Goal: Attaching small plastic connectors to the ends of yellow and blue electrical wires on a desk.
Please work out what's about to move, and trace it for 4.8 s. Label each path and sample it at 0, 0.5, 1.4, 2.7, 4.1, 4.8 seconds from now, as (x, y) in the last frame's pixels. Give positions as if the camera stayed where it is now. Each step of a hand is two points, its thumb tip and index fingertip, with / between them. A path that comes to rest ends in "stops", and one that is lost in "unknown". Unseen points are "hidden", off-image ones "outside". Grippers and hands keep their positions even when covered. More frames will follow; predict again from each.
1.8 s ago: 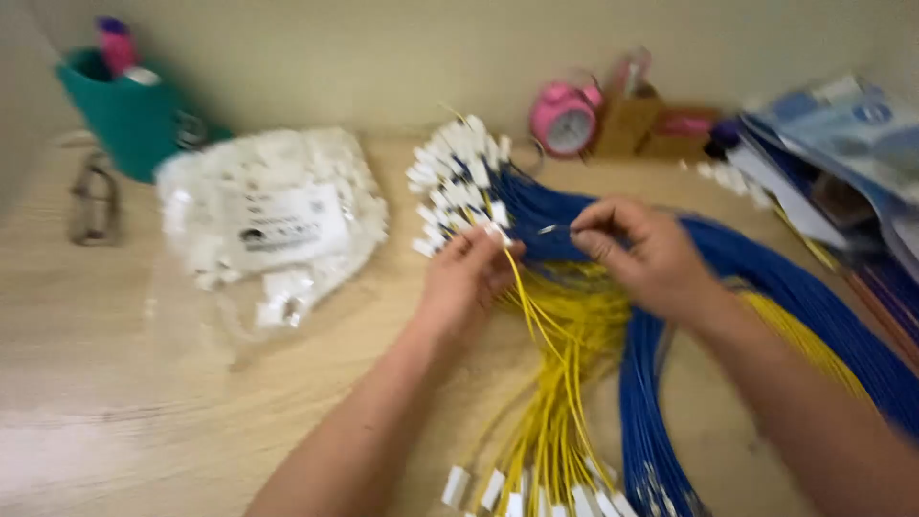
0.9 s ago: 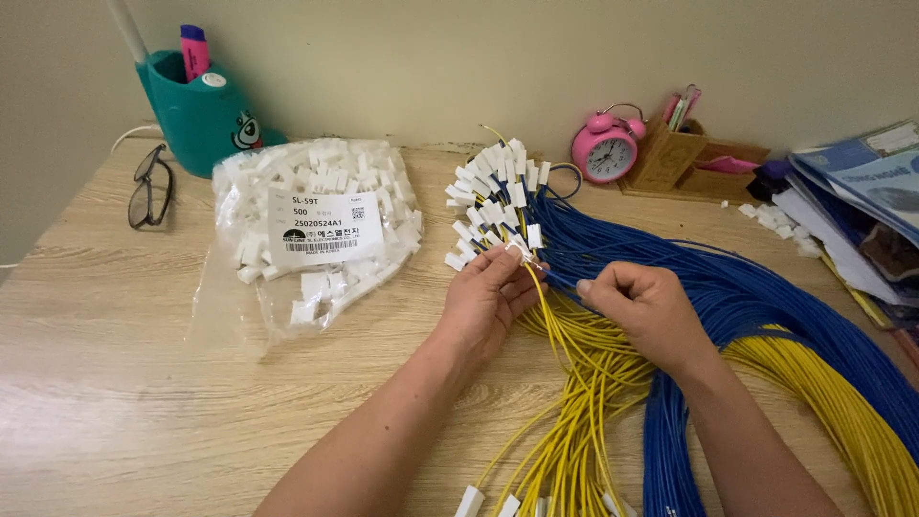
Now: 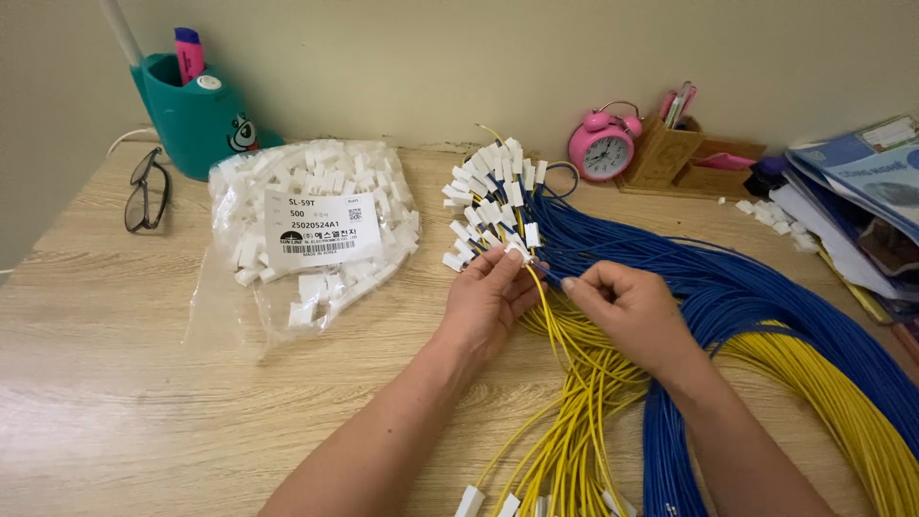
yellow wire with white connector: (540, 287) (547, 292) (520, 270) hidden hidden hidden
left hand: (520, 250)/(512, 253) (533, 253)/(527, 257) (511, 247)/(496, 229) (479, 218)/(528, 222) (517, 244)/(517, 224) (520, 246)/(520, 227)
right hand: (574, 285)/(578, 305) (560, 274)/(558, 291) (554, 375)/(542, 361) (556, 324)/(555, 346) (666, 429)/(653, 424) (687, 421)/(660, 420)

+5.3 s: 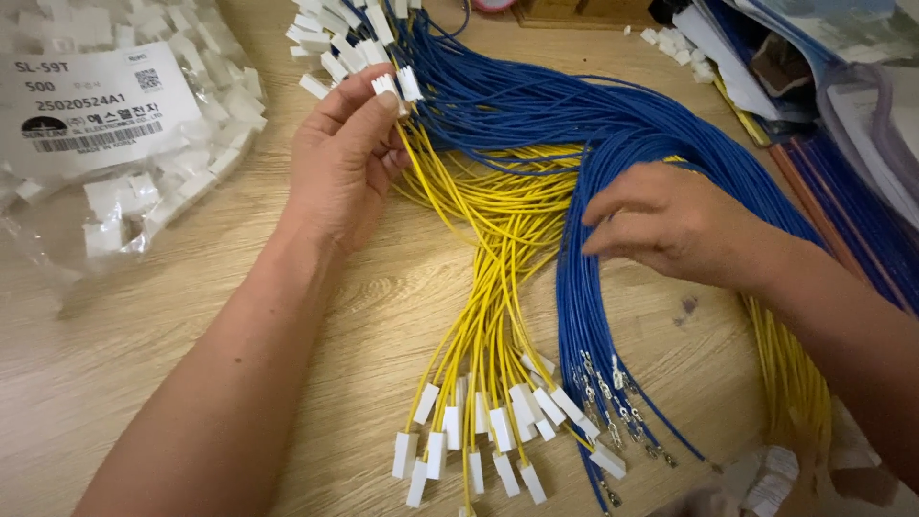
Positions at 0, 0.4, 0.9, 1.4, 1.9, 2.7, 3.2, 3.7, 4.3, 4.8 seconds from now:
yellow wire with white connector: (411, 152) (415, 154) (420, 137) (430, 151) (431, 153) stops
blue wire with metal terminal: hidden (498, 217) (442, 143) (437, 138) (435, 134) (439, 130) (435, 128) (434, 128) (435, 130) (460, 127)
left hand: (394, 99)/(390, 74) (401, 104)/(394, 79) (387, 99)/(374, 83) (385, 102)/(382, 95) (388, 103)/(384, 102) (390, 105)/(389, 99) (387, 106)/(385, 102) (390, 104)/(387, 101) (396, 108)/(392, 107) (399, 111)/(398, 112)
right hand: (595, 254)/(587, 250) (499, 220)/(490, 206) (458, 134)/(454, 155) (457, 132)/(457, 170) (456, 130)/(455, 165) (460, 129)/(465, 157) (455, 123)/(466, 157) (454, 127)/(465, 157) (454, 130)/(463, 156) (469, 118)/(488, 160)

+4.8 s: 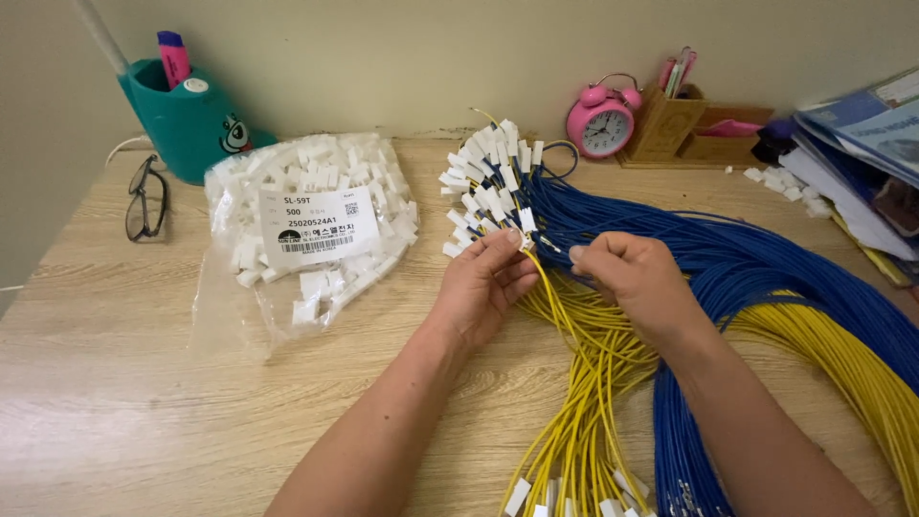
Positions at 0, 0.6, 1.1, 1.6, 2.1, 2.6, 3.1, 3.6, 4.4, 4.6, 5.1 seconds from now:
yellow wire with white connector: (543, 274) (545, 275) (548, 275) (547, 276) (556, 280) (556, 279) (561, 284) (525, 272) hidden hidden hidden
blue wire with metal terminal: (567, 254) (554, 258) (547, 255) (547, 254) (550, 256) (552, 255) (556, 257) hidden hidden hidden hidden
yellow wire with white connector: hidden hidden hidden hidden hidden hidden hidden hidden hidden (631, 299) (535, 270)
left hand: (519, 238)/(517, 238) (521, 237)/(518, 234) (521, 236)/(515, 230) (521, 236)/(517, 235) (532, 241)/(524, 236) (529, 241)/(523, 234) (541, 246)/(531, 239) (501, 231)/(494, 216) (541, 256)/(549, 251) (557, 264)/(565, 245) (528, 233)/(530, 214)
right hand: (576, 247)/(589, 281) (562, 255)/(577, 282) (561, 260)/(563, 266) (561, 257)/(561, 262) (566, 260)/(564, 266) (567, 254)/(563, 264) (565, 256)/(566, 266) (608, 306)/(603, 300) (597, 365)/(592, 372) (594, 312)/(587, 313) (560, 304)/(560, 325)

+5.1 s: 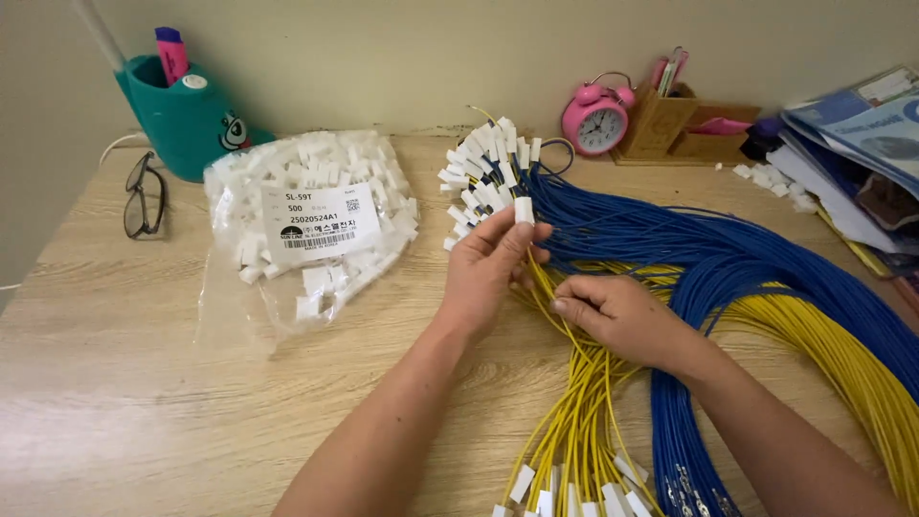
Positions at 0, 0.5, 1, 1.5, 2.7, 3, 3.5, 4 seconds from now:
blue wire with metal terminal: hidden hidden hidden hidden hidden hidden (651, 293) (558, 256)
left hand: (527, 227)/(528, 208) (525, 234)/(519, 206) (533, 238)/(519, 196) (529, 230)/(512, 200) (515, 227)/(507, 207) stops
right hand: (559, 296)/(558, 316) (649, 361)/(641, 361) (690, 407)/(676, 401) (692, 426)/(677, 419) (647, 355)/(667, 374) (652, 364)/(673, 379) (653, 305)/(635, 298) (567, 255)/(559, 258)

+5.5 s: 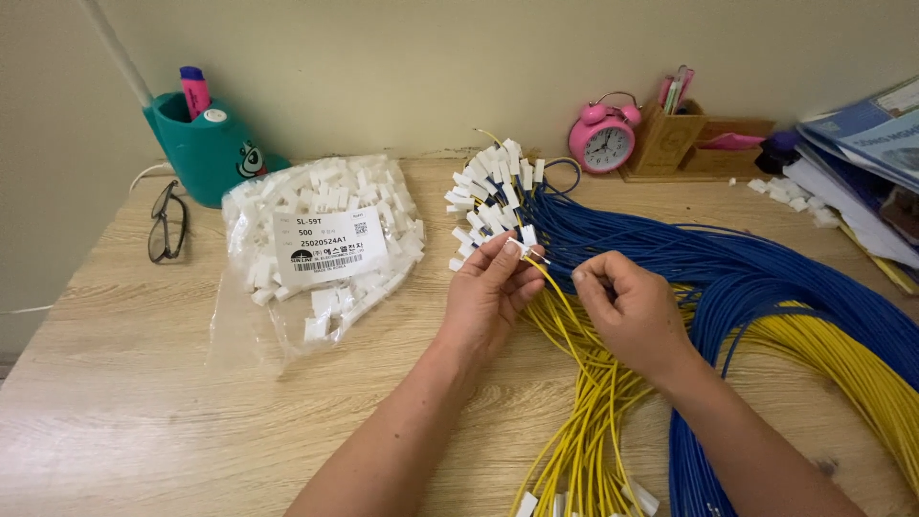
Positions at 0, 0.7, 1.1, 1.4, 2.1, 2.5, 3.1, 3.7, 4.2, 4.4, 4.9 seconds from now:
yellow wire with white connector: (549, 279) (551, 284) (551, 282) (553, 284) (565, 291) (566, 295) (539, 291) hidden hidden hidden hidden
yellow wire with white connector: hidden hidden hidden hidden hidden hidden hidden hidden hidden (573, 489) (513, 348)
left hand: (514, 246)/(515, 237) (515, 247)/(516, 236) (518, 248)/(515, 236) (522, 250)/(515, 234) (537, 261)/(530, 247) (543, 262)/(537, 248) (529, 265)/(535, 243) (566, 283)/(573, 276) (549, 275)/(551, 256) stops
right hand: (586, 272)/(581, 290) (583, 278)/(577, 289) (585, 280)/(579, 288) (583, 277)/(580, 285) (579, 277)/(577, 285) (576, 279)/(572, 284) (596, 379)/(580, 375) (619, 403)/(607, 398) (584, 410)/(589, 403) (591, 381)/(585, 386) (571, 323)/(558, 326)

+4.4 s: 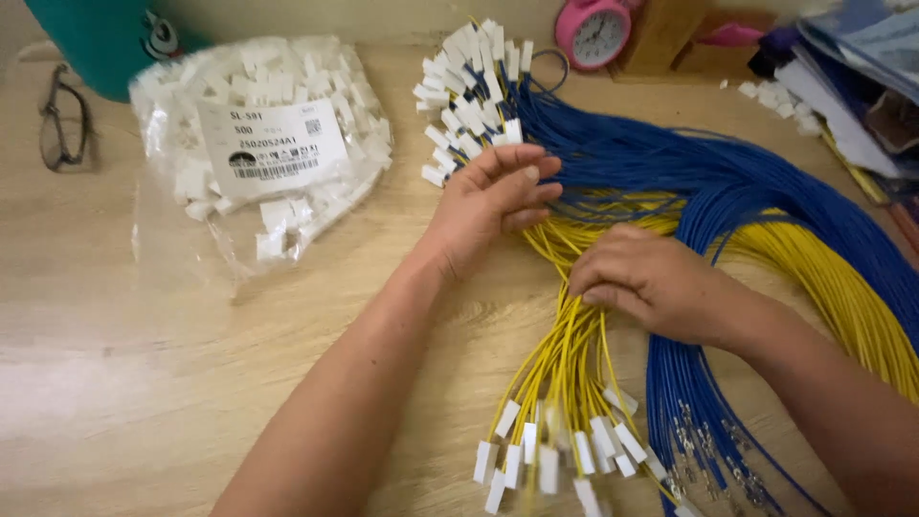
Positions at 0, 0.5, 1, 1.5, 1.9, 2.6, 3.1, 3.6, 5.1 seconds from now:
yellow wire with white connector: (557, 395) (497, 260) (527, 160) (512, 167) (514, 171) (525, 190) (525, 194) stops
left hand: (534, 176)/(539, 154) (531, 178)/(542, 150) (482, 150)/(479, 107) (470, 122)/(477, 93) (462, 126)/(486, 101) (500, 140)/(500, 137) (515, 148)/(515, 144) (517, 144)/(518, 142) (505, 145)/(502, 141)
right hand: (579, 291)/(571, 296) (561, 230)/(546, 234) (571, 196)/(563, 216) (560, 206)/(553, 231) (544, 216)/(542, 223) (589, 224)/(582, 232) (671, 331)/(650, 328) (657, 327)/(672, 332) (578, 186)/(575, 217)

